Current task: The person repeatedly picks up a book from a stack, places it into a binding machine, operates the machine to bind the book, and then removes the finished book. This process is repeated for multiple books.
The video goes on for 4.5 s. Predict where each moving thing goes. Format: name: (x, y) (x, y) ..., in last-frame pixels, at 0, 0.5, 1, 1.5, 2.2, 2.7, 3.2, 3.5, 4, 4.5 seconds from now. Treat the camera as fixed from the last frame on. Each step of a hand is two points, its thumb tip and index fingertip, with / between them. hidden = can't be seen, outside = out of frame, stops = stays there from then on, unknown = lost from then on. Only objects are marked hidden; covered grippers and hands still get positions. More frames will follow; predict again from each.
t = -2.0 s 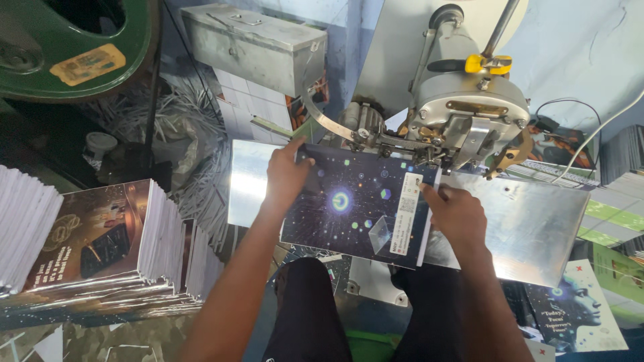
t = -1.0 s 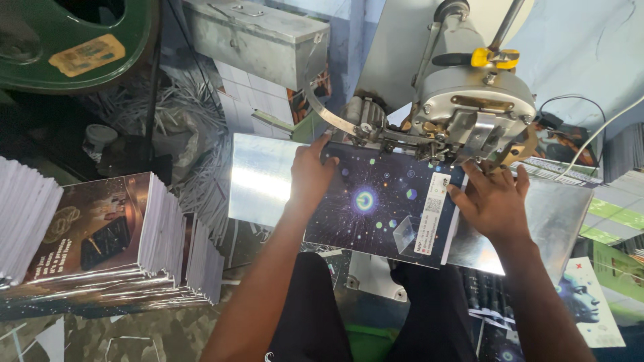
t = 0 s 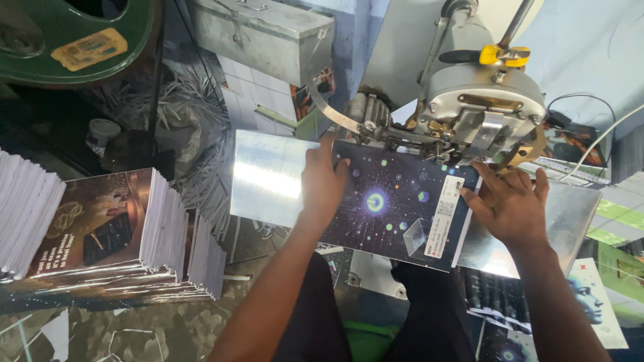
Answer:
dark blue galaxy-cover notebook: (392, 206) (419, 212) (435, 217) (438, 218) (446, 222) (464, 227) (491, 233) (494, 234) (499, 234) (505, 238)
left hand: (345, 163)/(333, 135) (370, 170)/(364, 150) (387, 173)/(381, 153) (390, 175)/(383, 155) (391, 189)/(390, 166) (404, 197)/(406, 175) (430, 201)/(433, 180) (434, 205)/(436, 183) (436, 205)/(437, 181) (445, 219)/(447, 183)
right hand: (463, 196)/(478, 165) (492, 204)/(509, 175) (510, 205)/(525, 173) (509, 205)/(529, 176) (452, 179)/(466, 165) (470, 187)/(489, 171) (469, 187)/(476, 171) (472, 188)/(478, 171) (473, 189)/(480, 171) (515, 224)/(512, 176)

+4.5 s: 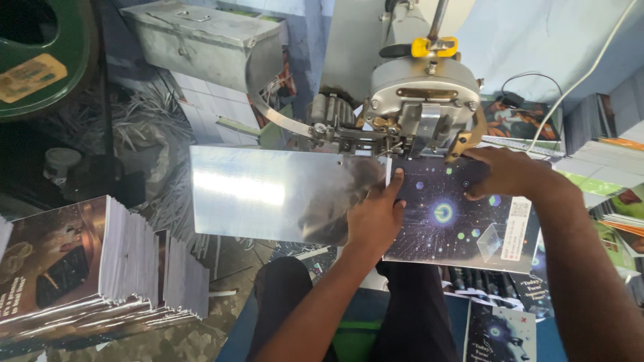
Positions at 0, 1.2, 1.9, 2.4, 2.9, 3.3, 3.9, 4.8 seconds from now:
dark blue galaxy-cover notebook: (463, 213) outside outside outside outside outside outside outside
left hand: (403, 204)/(400, 169) outside (596, 264)/(595, 253) (607, 283)/(603, 267) (560, 247)/(547, 238) (547, 254)/(538, 249) (512, 235)/(503, 227) (437, 195)/(433, 187)
right hand: (470, 199)/(462, 153) outside outside/(621, 339) outside outside outside outside (621, 262)/(605, 253)

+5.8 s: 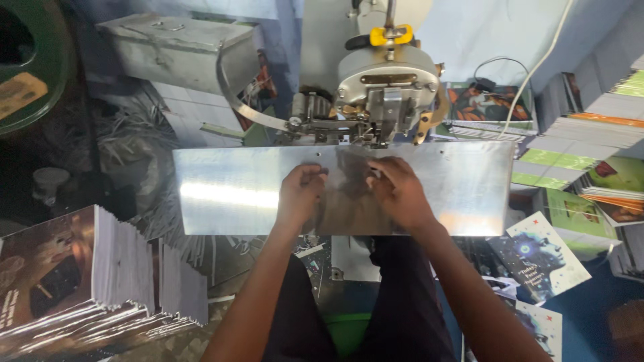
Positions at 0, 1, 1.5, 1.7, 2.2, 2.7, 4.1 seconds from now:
left hand: (321, 178)/(320, 169) (217, 186)/(209, 177) (74, 209)/(58, 201) (7, 235)/outside outside outside outside
right hand: (371, 182)/(370, 164) (266, 178)/(260, 144) (264, 180)/(258, 147) (264, 182)/(259, 150) (264, 185)/(260, 153) (263, 185)/(260, 153) (76, 250)/(94, 254)

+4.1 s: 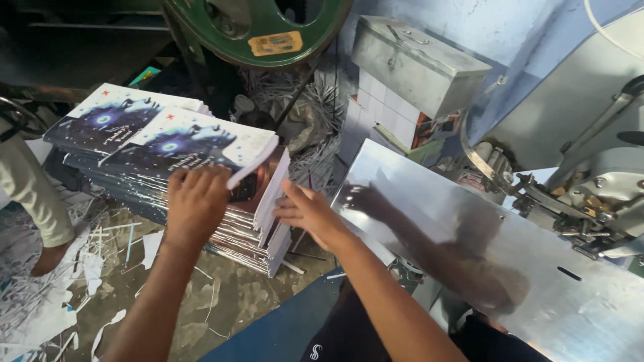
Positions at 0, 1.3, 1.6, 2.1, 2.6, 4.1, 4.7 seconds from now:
dark blue galaxy-cover notebook: (189, 149) (257, 194) (260, 194) (259, 193) (284, 181) (408, 192) (415, 199)
left hand: (223, 184)/(225, 172) (268, 168)/(265, 151) (268, 168)/(262, 156) (258, 163)/(251, 154) (238, 149)/(215, 127) (374, 138)/(375, 121) (383, 149)/(372, 142)
right hand: (290, 182)/(282, 188) (305, 212)/(304, 196) (308, 211)/(310, 194) (300, 225)/(296, 220) (343, 223)/(336, 223) (483, 193)/(458, 203) (469, 213)/(464, 230)

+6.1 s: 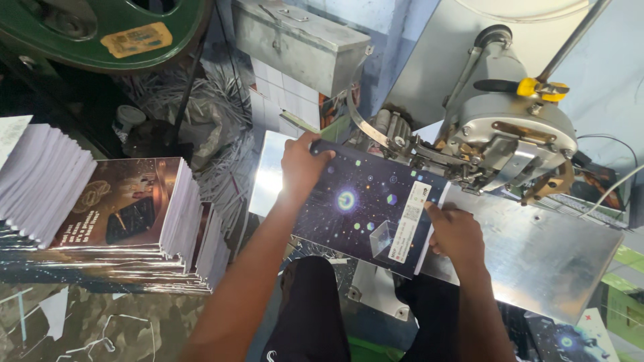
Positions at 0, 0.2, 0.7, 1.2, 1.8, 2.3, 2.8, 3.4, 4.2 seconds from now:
dark blue galaxy-cover notebook: (366, 206) (375, 209) (398, 215) (406, 217) (408, 219) (410, 223) (414, 223) (417, 224) (448, 233)
left hand: (332, 155)/(317, 136) (340, 158)/(325, 140) (363, 163)/(348, 144) (373, 165)/(351, 143) (374, 170)/(353, 147) (375, 172)/(362, 150) (377, 172)/(365, 151) (379, 177)/(369, 158) (404, 190)/(398, 165)
right hand: (428, 205)/(431, 224) (437, 207)/(439, 229) (463, 215)/(472, 224) (470, 217)/(492, 184) (472, 221)/(491, 188) (473, 223)/(492, 190) (476, 224)/(494, 190) (480, 225)/(498, 190) (511, 235)/(532, 202)

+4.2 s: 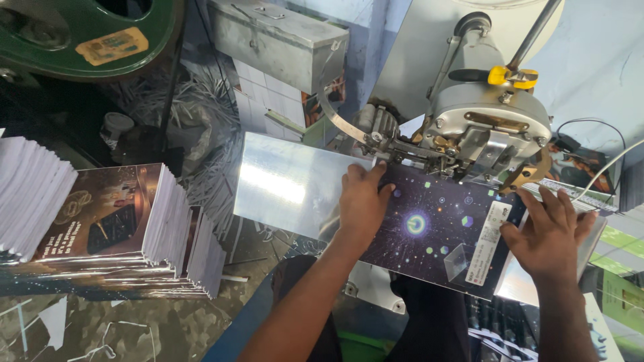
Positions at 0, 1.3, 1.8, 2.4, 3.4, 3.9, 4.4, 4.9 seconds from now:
dark blue galaxy-cover notebook: (437, 229) (438, 231) (440, 231) (448, 234) (471, 242) (490, 246) stops
left hand: (391, 187)/(383, 163) (393, 190)/(384, 166) (390, 196)/(386, 166) (394, 198)/(392, 168) (413, 207)/(413, 180) (429, 211)/(429, 183) (435, 214)/(433, 186) (433, 215)/(431, 185)
right hand: (500, 227)/(519, 193) (504, 229)/(523, 192) (505, 229)/(524, 193) (505, 217)/(530, 198) (475, 213)/(489, 185) (479, 218)/(481, 186) stops

